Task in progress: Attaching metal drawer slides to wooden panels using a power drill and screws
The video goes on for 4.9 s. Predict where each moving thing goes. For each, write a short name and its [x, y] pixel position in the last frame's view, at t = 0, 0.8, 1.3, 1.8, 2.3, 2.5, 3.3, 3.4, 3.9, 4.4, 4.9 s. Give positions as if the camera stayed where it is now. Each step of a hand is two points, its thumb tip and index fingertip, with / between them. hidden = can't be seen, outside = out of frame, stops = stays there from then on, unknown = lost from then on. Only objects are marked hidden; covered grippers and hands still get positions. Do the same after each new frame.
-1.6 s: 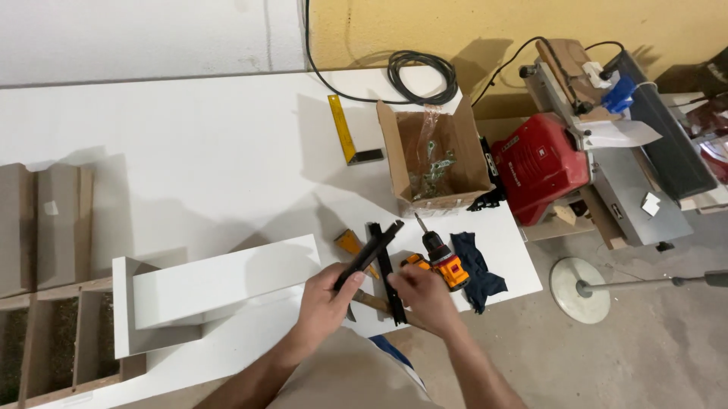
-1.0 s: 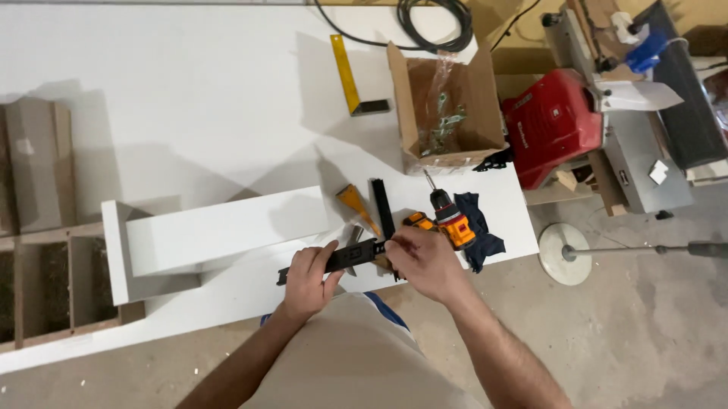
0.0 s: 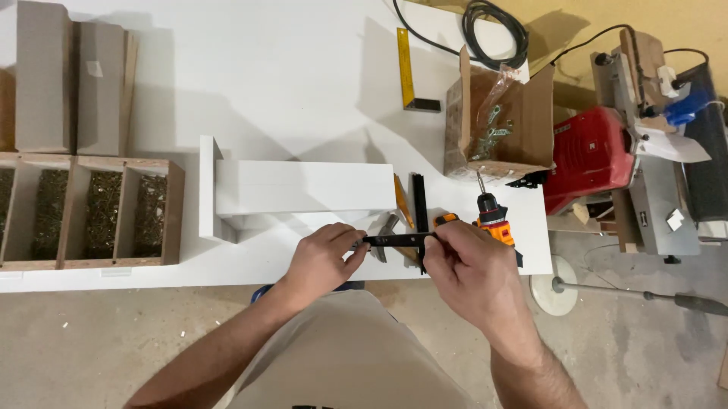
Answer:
black drawer slide outer channel: [357, 243] [341, 244] [357, 249] [423, 253] [535, 213] [573, 199] [590, 185] [571, 169] [539, 147] [547, 149] [547, 149]
thin black inner slide rail: [400, 240] [376, 246] [479, 244] [591, 228] [469, 216] stops
left hand: [367, 242]/[364, 234] [348, 251]/[343, 233] [364, 259]/[358, 235] [426, 267]/[426, 244] [514, 219]/[523, 169] [546, 201]/[549, 111] [557, 197]/[547, 156] [520, 199]/[504, 167] [452, 227]/[443, 211] [443, 234]/[442, 240] [430, 241]/[425, 252]
right hand: [438, 237]/[437, 253] [407, 249]/[420, 263] [595, 246]/[574, 249] [641, 281]/[629, 278] [510, 249]/[501, 249] [509, 245]/[502, 253] [575, 208]/[575, 211] [561, 187]/[570, 197] [518, 162]/[531, 170] [512, 231]/[505, 234] [432, 269]/[425, 276]

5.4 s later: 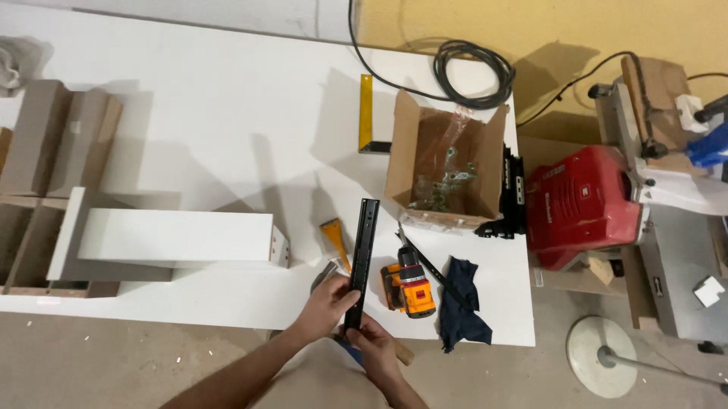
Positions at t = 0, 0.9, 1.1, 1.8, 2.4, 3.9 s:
black drawer slide outer channel: [361, 266] [199, 333] [191, 336] [224, 300] [200, 309] [254, 340]
thin black inner slide rail: hidden [181, 340] [182, 340] [174, 311] [131, 331] [483, 305]
left hand: [358, 293]/[353, 295] [210, 336]/[210, 336] [200, 338]/[196, 342] [223, 313]/[216, 287] [196, 310]/[195, 305] [249, 348]/[260, 320]
right hand: [348, 332]/[346, 325] [174, 353]/[177, 340] [169, 353]/[170, 338] [185, 306]/[163, 296] [135, 331]/[119, 322] [528, 369]/[532, 373]

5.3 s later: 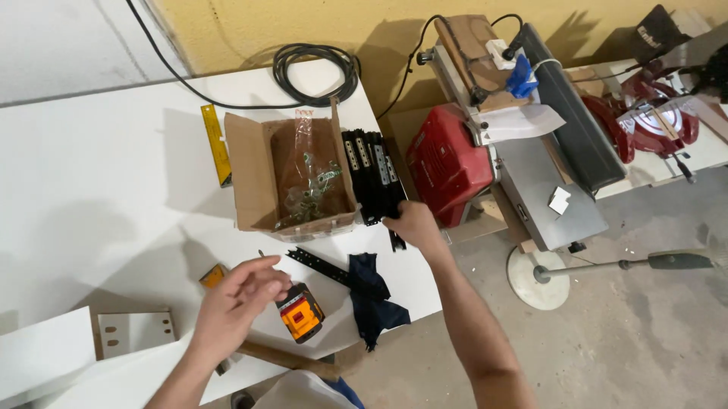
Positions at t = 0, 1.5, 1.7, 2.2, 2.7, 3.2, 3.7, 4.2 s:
black drawer slide outer channel: [389, 191] [386, 175] stops
thin black inner slide rail: [339, 273] [334, 266] [349, 254] outside outside outside outside outside
left hand: [276, 288]/[280, 262] [244, 340]/[247, 359] [227, 354]/[223, 378] outside outside outside outside outside
right hand: [386, 220]/[400, 226] [393, 280]/[390, 286] [405, 239]/[405, 240] outside outside outside [67, 341]/[47, 342] outside/[134, 408]

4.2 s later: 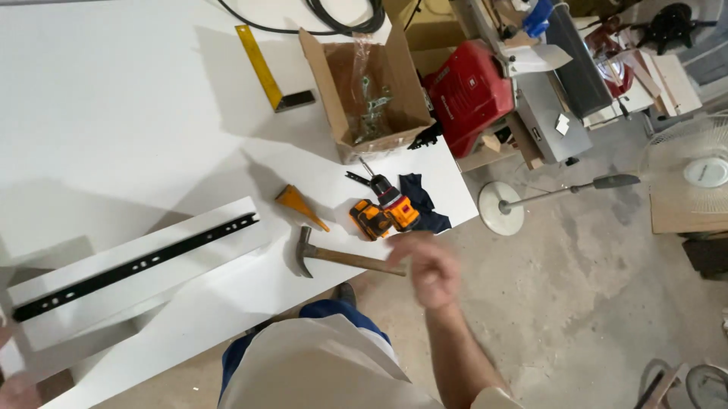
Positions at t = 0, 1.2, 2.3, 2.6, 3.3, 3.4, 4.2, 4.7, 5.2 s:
thin black inner slide rail: [364, 182] [382, 178] stops
dark blue cloth: [422, 207] [432, 231] [372, 393] [390, 408] outside outside outside outside [373, 403]
left hand: [83, 366]/[75, 317] [442, 253]/[440, 251] outside/[369, 405] outside outside outside outside outside outside/[376, 403]
right hand: [425, 261]/[401, 238] [427, 176]/[425, 174] [380, 369]/[378, 372] [390, 377]/[365, 350] outside outside outside outside outside

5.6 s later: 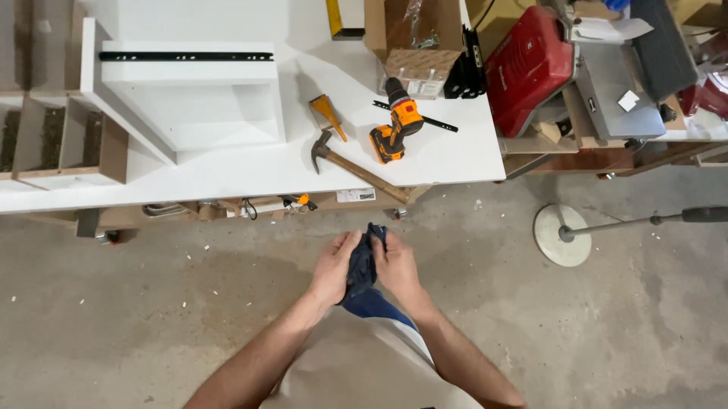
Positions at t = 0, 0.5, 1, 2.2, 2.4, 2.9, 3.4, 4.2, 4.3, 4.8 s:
dark blue cloth: [364, 261] [449, 173] [455, 126] stops
claw hammer with wooden handle: [357, 170] [357, 170] [361, 167] [341, 103] stops
left hand: [357, 234]/[358, 236] [383, 209]/[378, 197] [327, 182]/[323, 183] [116, 60]/[87, 26] [116, 61]/[86, 22] [110, 50]/[89, 20] [108, 54]/[90, 25] [105, 56]/[87, 25] [104, 57]/[87, 27] [105, 48]/[88, 20]
right hand: [380, 242]/[377, 240] [450, 172]/[453, 163] [397, 192]/[398, 179] [297, 68]/[299, 66] [294, 74]/[300, 70] [286, 71]/[296, 67] stops

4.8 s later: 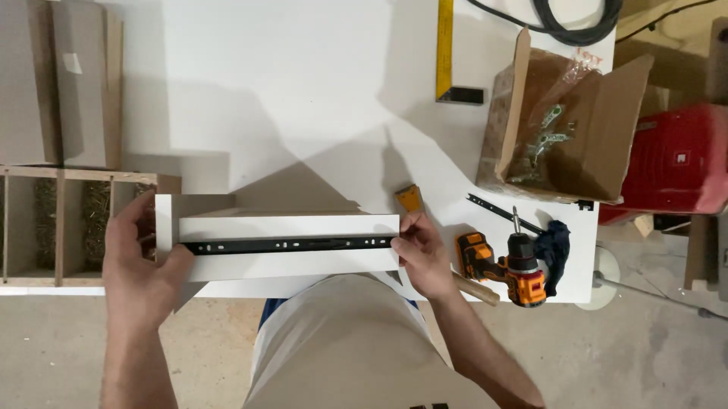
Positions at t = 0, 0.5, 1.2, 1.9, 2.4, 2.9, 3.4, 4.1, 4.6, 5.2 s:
thin black inner slide rail: [290, 244] [292, 244] [287, 239] [287, 239] [287, 239] [287, 239] [287, 239] [287, 239] [287, 239] [316, 244]
orange and black cordless drill: [524, 274] [524, 274] [524, 274] [524, 274] [524, 274] [520, 264] [568, 305] [524, 323] [544, 350] [426, 310]
small metal screw: hidden hidden hidden hidden hidden hidden [404, 318] [412, 322] [388, 319] hidden
left hand: [175, 251]/[148, 193] [181, 249]/[148, 194] [152, 241]/[142, 198] [11, 229]/[23, 221] unknown
right hand: [393, 241]/[403, 232] [394, 240]/[404, 233] [413, 227]/[404, 228] [386, 267]/[389, 292] [408, 290]/[403, 301] [480, 264]/[501, 262] [513, 285]/[517, 281] [505, 359]/[510, 347] [535, 359]/[522, 321] [442, 288]/[477, 287]

